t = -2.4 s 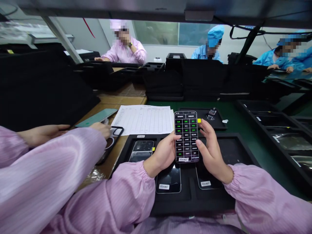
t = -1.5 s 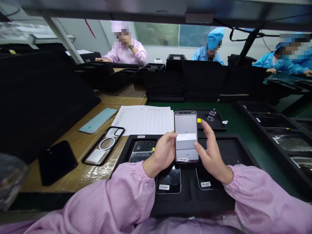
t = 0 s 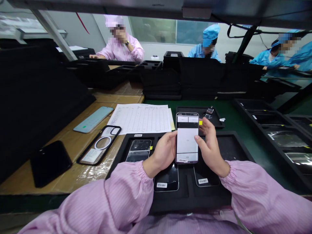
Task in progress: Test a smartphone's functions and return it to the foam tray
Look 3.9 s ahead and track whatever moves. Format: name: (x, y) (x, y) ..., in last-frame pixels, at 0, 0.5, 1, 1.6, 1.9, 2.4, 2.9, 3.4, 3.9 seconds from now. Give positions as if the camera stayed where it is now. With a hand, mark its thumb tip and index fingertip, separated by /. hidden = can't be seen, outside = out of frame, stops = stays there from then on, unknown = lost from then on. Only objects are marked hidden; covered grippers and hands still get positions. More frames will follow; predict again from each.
smartphone with lit test screen and yellow tab: (187, 138) (188, 138) (184, 135) (185, 136) (185, 136) (181, 133) (180, 121) (165, 122) (175, 127)
left hand: (179, 130)/(192, 129) (179, 131)/(192, 126) (174, 127)/(188, 123) (175, 128)/(189, 126) (176, 128)/(190, 124) (172, 138)/(186, 132) (188, 130)/(186, 123) (175, 132)/(186, 128) (181, 130)/(179, 123)
right hand: (197, 135)/(202, 118) (191, 137)/(195, 117) (196, 140)/(200, 119) (199, 133)/(205, 116) (201, 133)/(204, 116) (213, 123)/(206, 117) (210, 124)/(202, 118) (209, 124)/(201, 119) (203, 127)/(193, 124)

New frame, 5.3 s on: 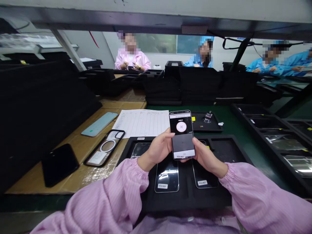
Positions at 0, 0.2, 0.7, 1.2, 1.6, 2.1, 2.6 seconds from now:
smartphone with lit test screen and yellow tab: (182, 135) (181, 147) (187, 142) (184, 137) (188, 140) (190, 144) (191, 145)
left hand: (176, 134)/(182, 127) (176, 128)/(188, 133) (185, 148)/(185, 123) (178, 150)/(179, 119) (185, 156)/(187, 121) (185, 157)/(189, 125) (186, 158)/(190, 127)
right hand: (190, 138)/(180, 138) (211, 125)/(192, 128) (208, 123)/(194, 129) (193, 142)/(194, 125) (192, 140)/(198, 125) (200, 135)/(203, 119) (220, 120)/(205, 117)

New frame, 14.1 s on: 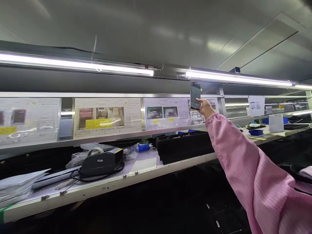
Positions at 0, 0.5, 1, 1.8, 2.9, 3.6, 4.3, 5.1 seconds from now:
smartphone with lit test screen and yellow tab: (195, 96) (198, 96) (185, 203) outside outside outside outside outside
right hand: (196, 94)/(195, 97) (200, 97)/(201, 99) (185, 205)/(182, 194) outside outside outside outside outside

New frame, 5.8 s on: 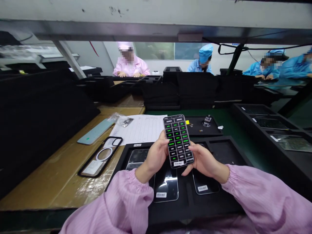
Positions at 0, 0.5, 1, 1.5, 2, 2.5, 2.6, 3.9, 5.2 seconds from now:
smartphone with lit test screen and yellow tab: (178, 140) (180, 139) (188, 149) (181, 141) stops
left hand: (170, 138)/(174, 129) (174, 151)/(177, 129) (180, 158)/(186, 132) (172, 145)/(178, 129) (174, 146)/(180, 130) (174, 143)/(179, 129) (174, 144)/(181, 130) (172, 138)/(178, 128) (174, 138)/(180, 130)
right hand: (186, 147)/(176, 142) (188, 150)/(178, 141) (189, 144)/(199, 120) (187, 155)/(183, 131) (184, 151)/(184, 132) (188, 146)/(184, 131) (191, 140)/(188, 128) (186, 143)/(180, 139) (185, 155)/(182, 132)

